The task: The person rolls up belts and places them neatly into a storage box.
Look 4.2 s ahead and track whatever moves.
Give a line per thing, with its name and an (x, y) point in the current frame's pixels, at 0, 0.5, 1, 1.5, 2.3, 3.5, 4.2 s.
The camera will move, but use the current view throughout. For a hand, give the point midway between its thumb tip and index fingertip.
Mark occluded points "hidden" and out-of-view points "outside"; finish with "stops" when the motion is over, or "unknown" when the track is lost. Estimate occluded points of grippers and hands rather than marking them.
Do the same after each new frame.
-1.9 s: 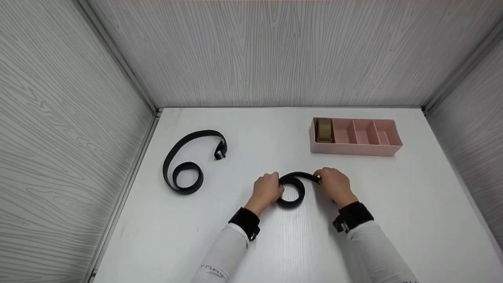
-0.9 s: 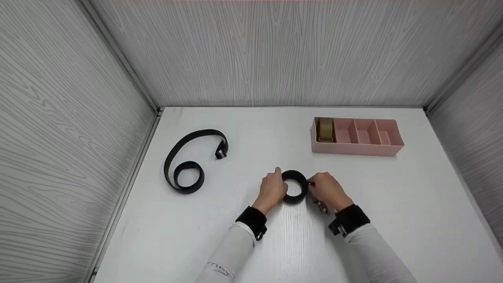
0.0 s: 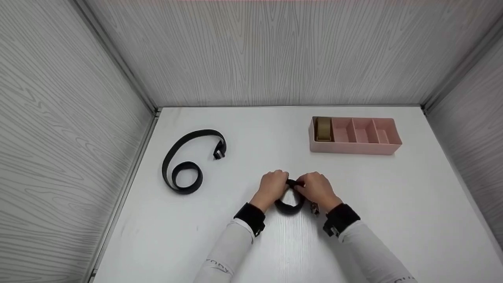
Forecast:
black belt with silver buckle: (291, 197) (291, 198) (294, 192) (295, 186) (294, 186) (316, 177) (342, 128)
left hand: (282, 180) (282, 181) (283, 173) (287, 166) (285, 166) (281, 185) (263, 183)
right hand: (292, 182) (299, 182) (302, 175) (297, 175) (294, 174) (317, 164) (346, 117)

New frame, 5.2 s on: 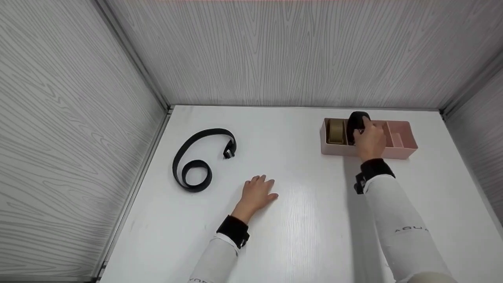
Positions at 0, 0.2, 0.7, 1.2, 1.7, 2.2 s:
left hand: (272, 184) (272, 184) (272, 184) (267, 181) (231, 169) (206, 171)
right hand: (356, 120) (353, 122) (350, 126) (348, 138) (346, 170) (344, 176)

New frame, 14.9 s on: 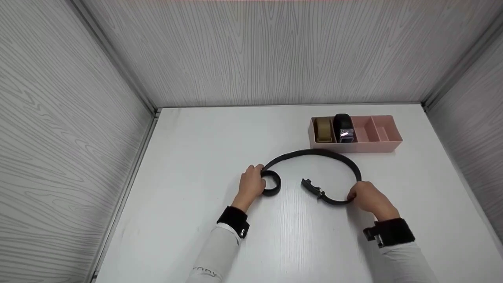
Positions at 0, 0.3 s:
right hand: (348, 197) (339, 186)

